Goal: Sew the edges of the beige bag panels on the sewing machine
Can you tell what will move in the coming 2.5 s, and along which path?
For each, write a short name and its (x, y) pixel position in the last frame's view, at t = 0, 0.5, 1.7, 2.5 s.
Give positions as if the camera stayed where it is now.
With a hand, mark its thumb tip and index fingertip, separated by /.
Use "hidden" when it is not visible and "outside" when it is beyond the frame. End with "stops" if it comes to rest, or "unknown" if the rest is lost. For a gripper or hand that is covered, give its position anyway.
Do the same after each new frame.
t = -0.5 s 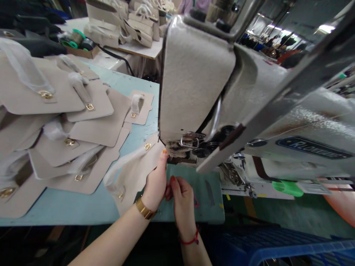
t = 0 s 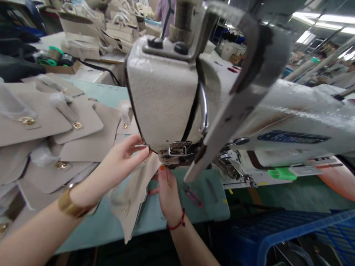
beige bag panel with wrapped handle and gold fittings: (138, 191) (128, 199) (155, 221) (155, 212)
left hand: (153, 155)/(149, 152) (167, 155)/(160, 152) (156, 186)/(154, 170) (158, 177)/(159, 178)
right hand: (160, 167)/(149, 168) (156, 166)/(153, 182) (163, 194)/(166, 207) (165, 189)/(168, 202)

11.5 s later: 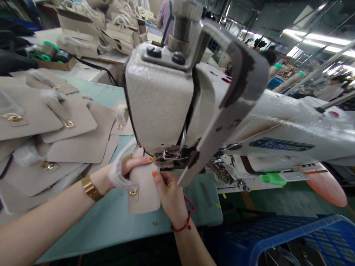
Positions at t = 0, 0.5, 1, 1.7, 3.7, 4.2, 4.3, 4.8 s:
beige bag panel with wrapped handle and gold fittings: (144, 177) (144, 177) (146, 175) (148, 173) (149, 172) (146, 173) (145, 173) (135, 174)
right hand: (155, 173)/(153, 187) (156, 171)/(155, 184) (154, 175)/(152, 186) (168, 172)/(165, 181) (168, 168)/(166, 181) (161, 169)/(159, 181) (161, 168)/(159, 180) (156, 181)/(153, 197)

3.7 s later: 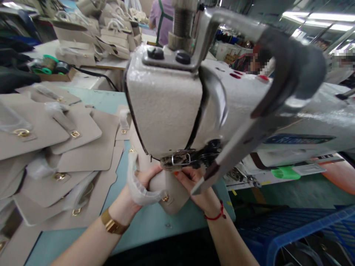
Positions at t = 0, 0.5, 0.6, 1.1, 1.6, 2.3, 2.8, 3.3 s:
beige bag panel with wrapped handle and gold fittings: (157, 176) (155, 177) (154, 177) (143, 179) (147, 178) (150, 176) (148, 170) hidden
right hand: (176, 171)/(175, 183) (169, 172)/(168, 183) (168, 171)/(168, 183) (166, 184)/(163, 200) (166, 192)/(165, 205) (165, 187)/(163, 201) (165, 195)/(163, 208) (162, 202)/(161, 212)

